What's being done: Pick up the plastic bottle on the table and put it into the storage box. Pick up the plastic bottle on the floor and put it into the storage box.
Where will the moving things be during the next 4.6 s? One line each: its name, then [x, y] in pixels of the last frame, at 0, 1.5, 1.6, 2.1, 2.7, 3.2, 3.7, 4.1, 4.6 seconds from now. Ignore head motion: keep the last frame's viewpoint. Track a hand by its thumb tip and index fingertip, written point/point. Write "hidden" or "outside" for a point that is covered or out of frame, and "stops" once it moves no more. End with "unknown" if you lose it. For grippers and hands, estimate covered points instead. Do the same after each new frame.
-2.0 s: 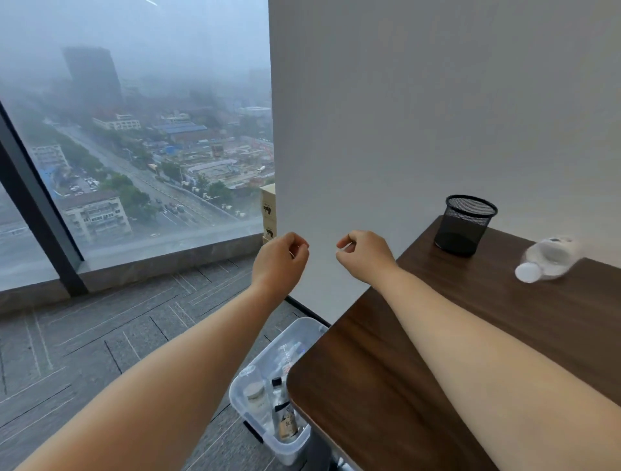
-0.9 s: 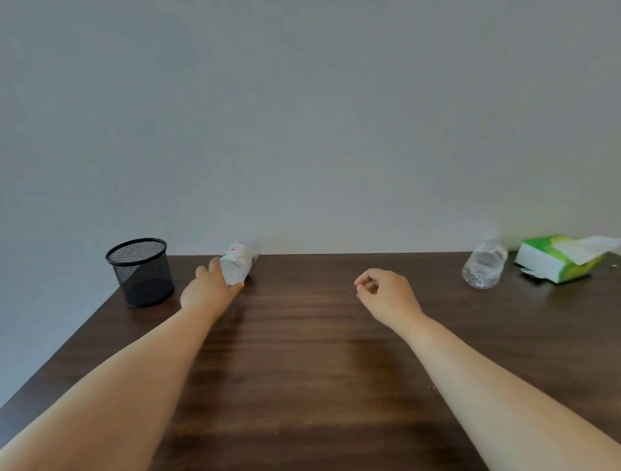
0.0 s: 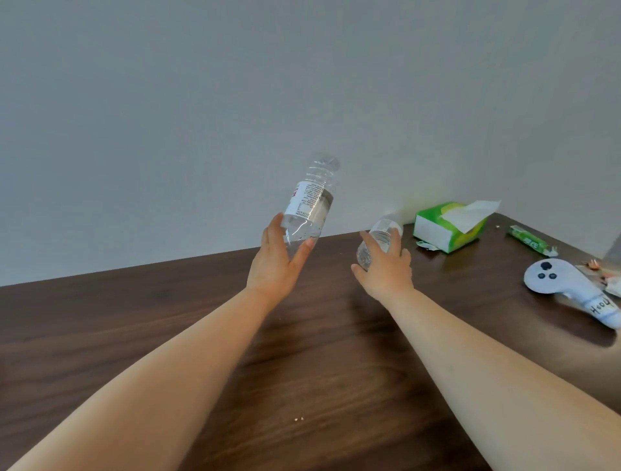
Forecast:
clear bottle with white label: [310, 202] hidden hidden hidden outside outside outside hidden hidden
clear bottle with white label: [379, 242] outside outside outside stops

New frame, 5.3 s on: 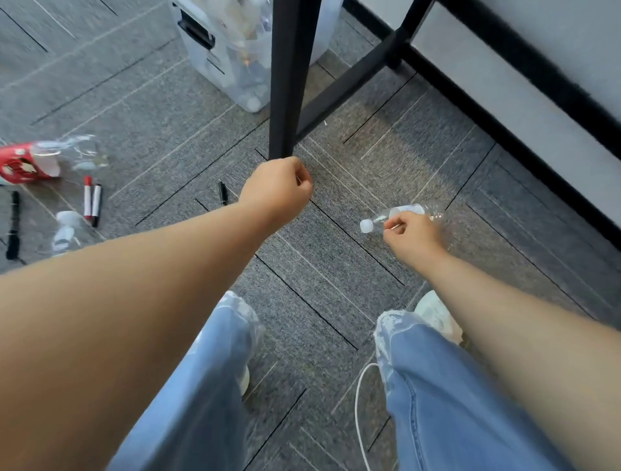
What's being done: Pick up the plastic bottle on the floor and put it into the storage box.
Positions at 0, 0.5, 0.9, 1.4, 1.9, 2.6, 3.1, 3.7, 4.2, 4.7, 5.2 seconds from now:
clear bottle with white label and cap: [406, 215] [406, 216] [389, 204] [236, 194] outside outside [16, 162] outside outside outside outside
clear bottle with white label and cap: [66, 239] [66, 239] [66, 239] [66, 239] [66, 239] [66, 239] [70, 260] outside outside outside outside
left hand: [304, 175]/[307, 179] [293, 205]/[298, 206] [288, 222]/[292, 222] [112, 168]/[129, 169] outside [14, 256]/[10, 244] [97, 277]/[102, 263] [32, 183]/[8, 149] outside outside outside
right hand: [390, 232]/[382, 229] [378, 239]/[368, 218] [370, 248]/[357, 232] [228, 200]/[213, 178] outside outside [13, 136]/[28, 123] outside outside outside outside

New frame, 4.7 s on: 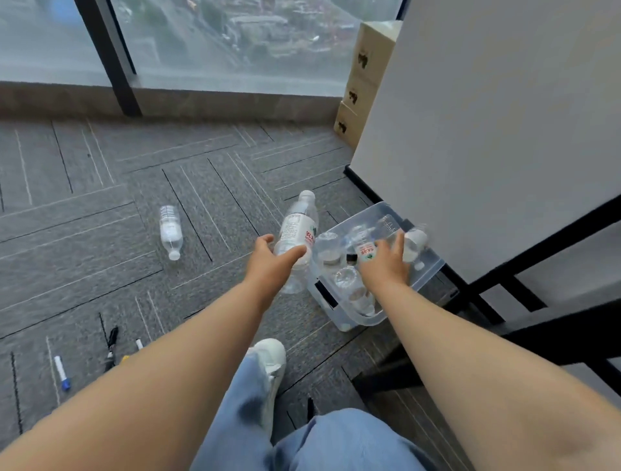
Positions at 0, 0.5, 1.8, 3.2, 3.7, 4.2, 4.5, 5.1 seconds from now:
clear bottle with white label and cap: [408, 247] [421, 237] hidden hidden hidden hidden hidden hidden
clear bottle with white label and cap: [297, 239] [336, 243] [409, 323] hidden hidden hidden hidden hidden
red-label bottle with yellow cap: [168, 369] [168, 369] [168, 369] [184, 359] [128, 307] [126, 300] [128, 299] [171, 254]
ribbed clear bottle with white label: [171, 232] [171, 232] [171, 232] [171, 232] [171, 232] [171, 232] [170, 238] [214, 238]
left hand: [302, 247]/[273, 234] [340, 239]/[320, 240] [60, 321]/[64, 338] [174, 367]/[183, 331] [140, 303]/[110, 305] [136, 294]/[114, 299] [133, 292]/[114, 297] [178, 249]/[157, 249]
right hand: [369, 262]/[376, 241] [394, 240]/[393, 223] [192, 284]/[181, 281] [187, 277]/[184, 279] [184, 261]/[182, 261] [176, 267]/[166, 249] [173, 272]/[174, 261] [222, 257]/[229, 250]

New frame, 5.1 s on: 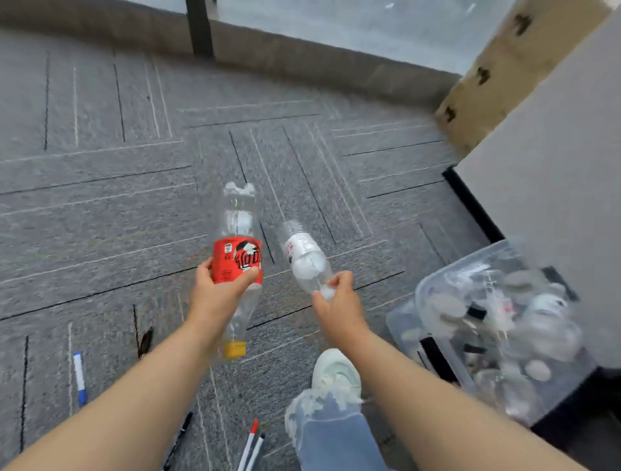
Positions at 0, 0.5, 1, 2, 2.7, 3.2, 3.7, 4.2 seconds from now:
red-label bottle with yellow cap: [238, 262] [373, 261] [437, 292] [519, 275] stops
ribbed clear bottle with white label: [306, 257] [598, 318] outside hidden hidden hidden hidden hidden
left hand: [259, 271]/[225, 258] [453, 322]/[390, 269] [553, 349]/[478, 298] [423, 406]/[412, 392] unknown
right hand: [316, 291]/[328, 284] [553, 356]/[588, 347] outside [550, 420]/[555, 400] unknown

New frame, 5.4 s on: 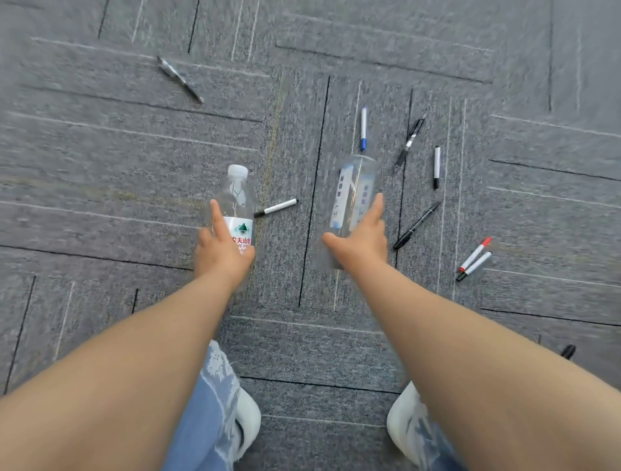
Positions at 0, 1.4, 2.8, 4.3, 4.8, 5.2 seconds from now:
water bottle with green mountain logo: [235, 229] outside outside stops
clear bottle with wide grey cap: [351, 206] outside outside stops
left hand: [250, 245]/[207, 198] outside outside outside outside outside
right hand: [323, 233]/[383, 192] outside outside outside outside outside

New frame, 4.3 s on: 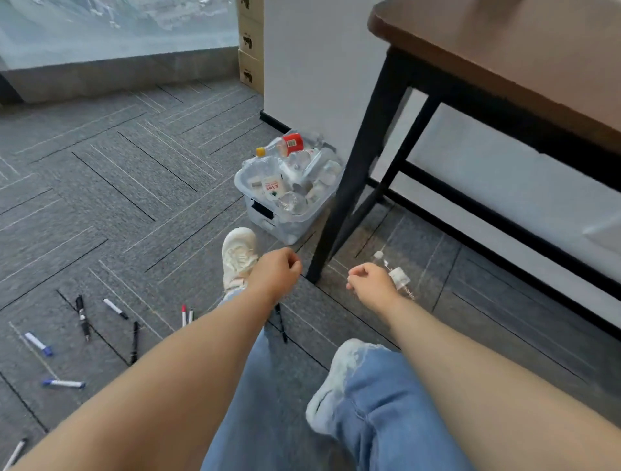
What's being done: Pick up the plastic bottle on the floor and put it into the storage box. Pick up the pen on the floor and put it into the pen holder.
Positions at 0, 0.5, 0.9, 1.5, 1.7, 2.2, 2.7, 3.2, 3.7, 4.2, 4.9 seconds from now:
small clear bottle with white label: [397, 277] [397, 277] [397, 277] [397, 277] [402, 276] [387, 285] [369, 310] [293, 269] [289, 194] [279, 156] [279, 156]
left hand: [296, 261]/[298, 269] [338, 305]/[336, 307] [329, 308]/[328, 310] [348, 293]/[349, 294] [355, 291]/[357, 292] [353, 297]/[354, 298] [313, 295]/[315, 296] [226, 228]/[231, 227] [210, 171]/[215, 173] [206, 152]/[210, 159] [59, 257]/[71, 263]
right hand: [351, 279]/[348, 278] [399, 326]/[394, 329] [388, 323]/[383, 326] [402, 305]/[413, 292] [401, 296]/[417, 278] [381, 300]/[402, 289] [366, 323]/[385, 313] [291, 278]/[308, 269] [275, 181]/[286, 196] [275, 187]/[274, 189] [182, 235]/[177, 240]

